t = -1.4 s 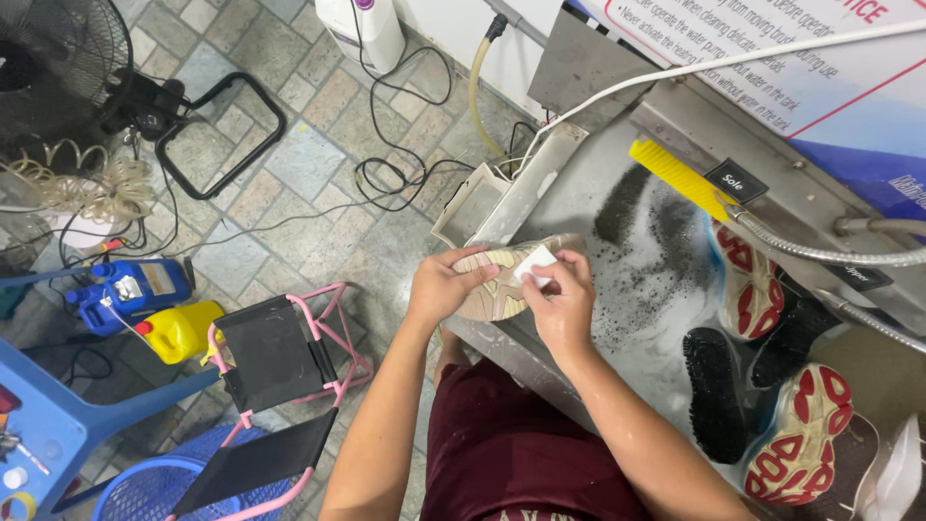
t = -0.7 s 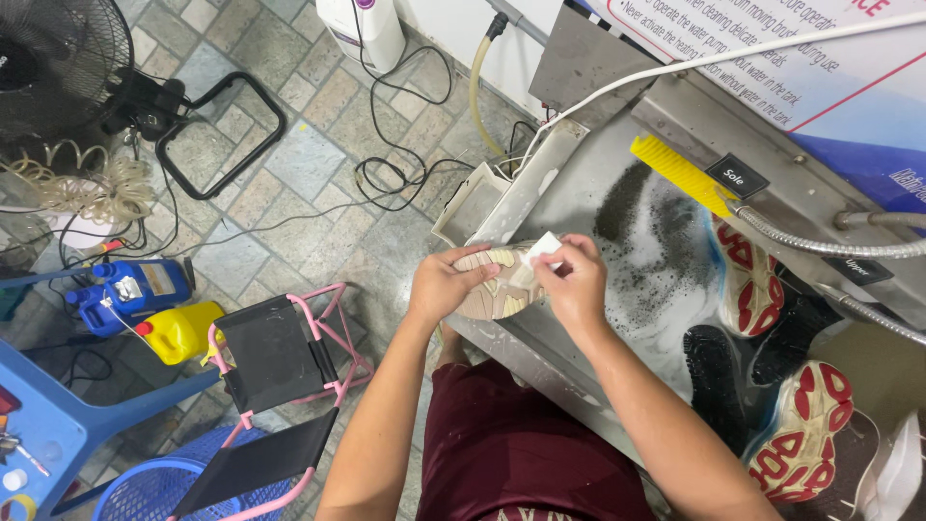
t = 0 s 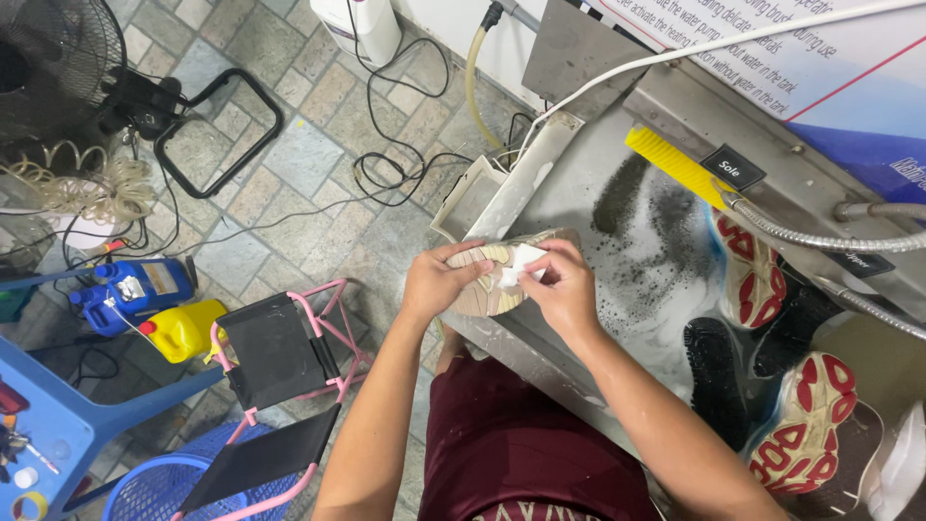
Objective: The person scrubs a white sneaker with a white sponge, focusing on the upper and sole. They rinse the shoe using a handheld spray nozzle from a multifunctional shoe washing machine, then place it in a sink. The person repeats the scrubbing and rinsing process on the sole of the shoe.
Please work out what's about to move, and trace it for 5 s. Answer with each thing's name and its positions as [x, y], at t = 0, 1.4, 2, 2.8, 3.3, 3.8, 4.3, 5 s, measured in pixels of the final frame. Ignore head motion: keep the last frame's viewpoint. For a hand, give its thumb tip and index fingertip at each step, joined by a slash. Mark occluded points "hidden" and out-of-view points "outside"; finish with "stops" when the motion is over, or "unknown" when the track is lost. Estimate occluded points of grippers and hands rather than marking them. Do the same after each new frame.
white and beige sneaker: [503, 276] [527, 279] [515, 271] stops
white square sponge: [524, 263] [579, 234] [523, 147] [531, 156] [544, 152] stops
small white sponge piece: hidden hidden hidden hidden [538, 274] [521, 268] [524, 269] [500, 284]
right hand: [522, 278]/[530, 273] [588, 245]/[586, 222] [525, 151]/[520, 140] [528, 153]/[521, 140] [539, 281]/[535, 270] [532, 270]/[525, 263] [535, 268]/[526, 262] [516, 287]/[508, 279]

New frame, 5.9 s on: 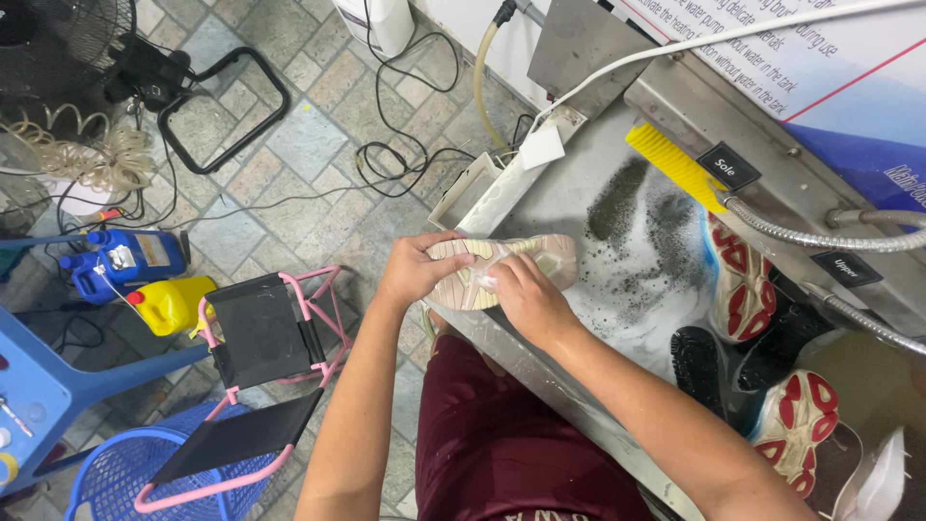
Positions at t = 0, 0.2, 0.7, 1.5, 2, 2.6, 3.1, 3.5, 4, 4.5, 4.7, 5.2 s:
small white sponge piece: [488, 278] [506, 282] [508, 275] [523, 264] [541, 251] [556, 265] [553, 281] [555, 267] [546, 283] [515, 274] [466, 271] [446, 261]
left hand: [469, 261]/[460, 239] [467, 261]/[457, 238] [465, 260]/[455, 237] [462, 260]/[454, 238] [464, 258]/[455, 237] [464, 260]/[457, 241] [464, 258]/[457, 239] [463, 258]/[456, 239] [438, 227]/[458, 241] [437, 224]/[456, 240] [440, 224]/[456, 240] [434, 216]/[460, 233]
right hand: [497, 287]/[496, 277] [512, 288]/[510, 279] [507, 289]/[510, 272] [526, 268]/[530, 264] [542, 257]/[541, 246] [556, 272]/[560, 267] [547, 285]/[549, 277] [555, 270]/[558, 262] [544, 288]/[550, 286] [514, 275]/[518, 272] [469, 274]/[473, 269] [456, 266]/[449, 258]

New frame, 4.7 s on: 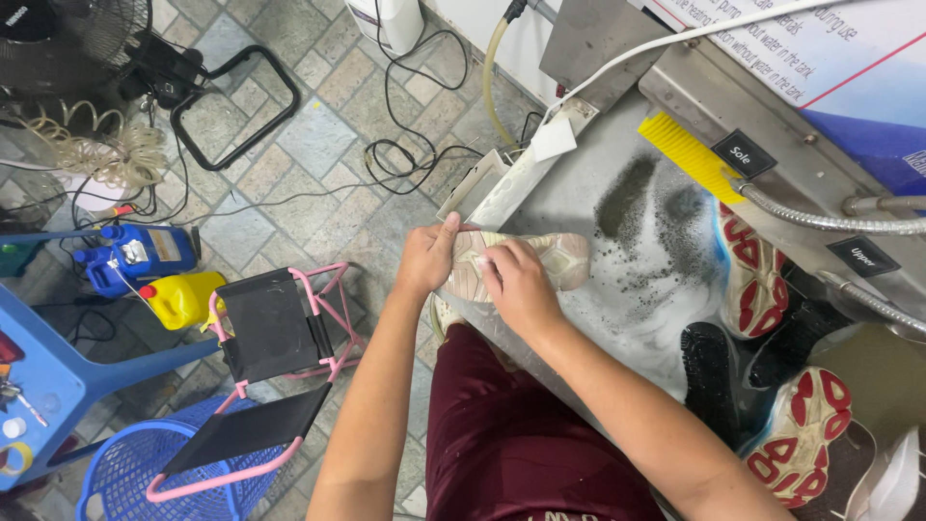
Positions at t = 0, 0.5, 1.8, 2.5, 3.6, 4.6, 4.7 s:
small white sponge piece: [482, 262] [462, 252] [492, 278] [497, 273] hidden [495, 281] [505, 260]
right hand: [485, 265]/[489, 260] [472, 257]/[466, 249] [490, 281]/[496, 271] [497, 277]/[501, 272] [476, 259]/[471, 253] [499, 283]/[500, 275] [501, 266]/[506, 265]

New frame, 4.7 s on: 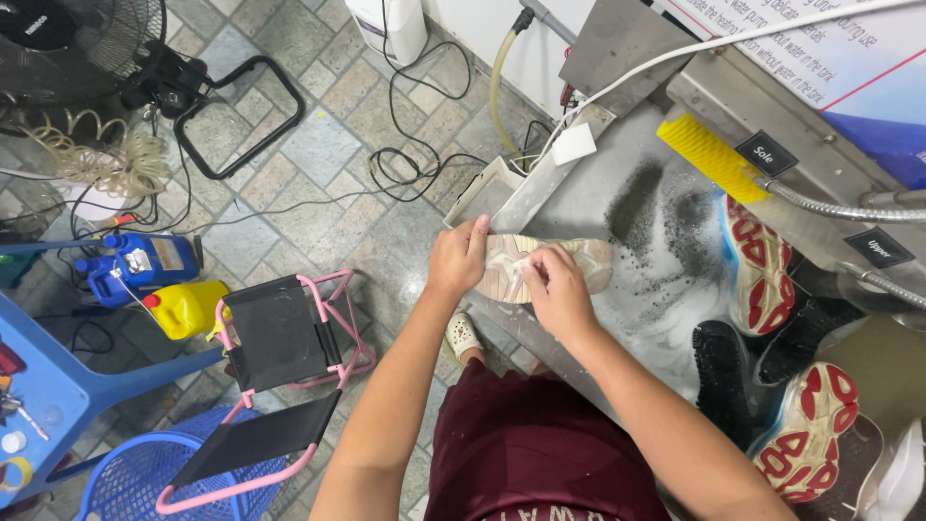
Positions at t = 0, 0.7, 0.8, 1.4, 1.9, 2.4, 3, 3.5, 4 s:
white and beige sneaker: [538, 269] [540, 269] [542, 268] [539, 267] [538, 265] [595, 268] [683, 211] [682, 225] [693, 216]
small white sponge piece: [525, 265] [523, 260] [516, 270] [572, 288] [652, 302] [659, 294] [753, 250] hidden hidden
left hand: [486, 218]/[490, 237] [489, 217]/[492, 236] [488, 217]/[492, 236] [485, 216]/[488, 235] [488, 224]/[488, 234] [563, 196]/[566, 219] [640, 146]/[662, 144] [627, 163]/[660, 152] [642, 121]/[677, 134]
right hand: [522, 271]/[526, 270] [518, 280]/[520, 273] [514, 289]/[514, 283] [574, 293]/[576, 297] [649, 304]/[653, 295] [665, 292]/[630, 271] [755, 257]/[722, 233] [741, 271]/[724, 245] [766, 239]/[738, 217]

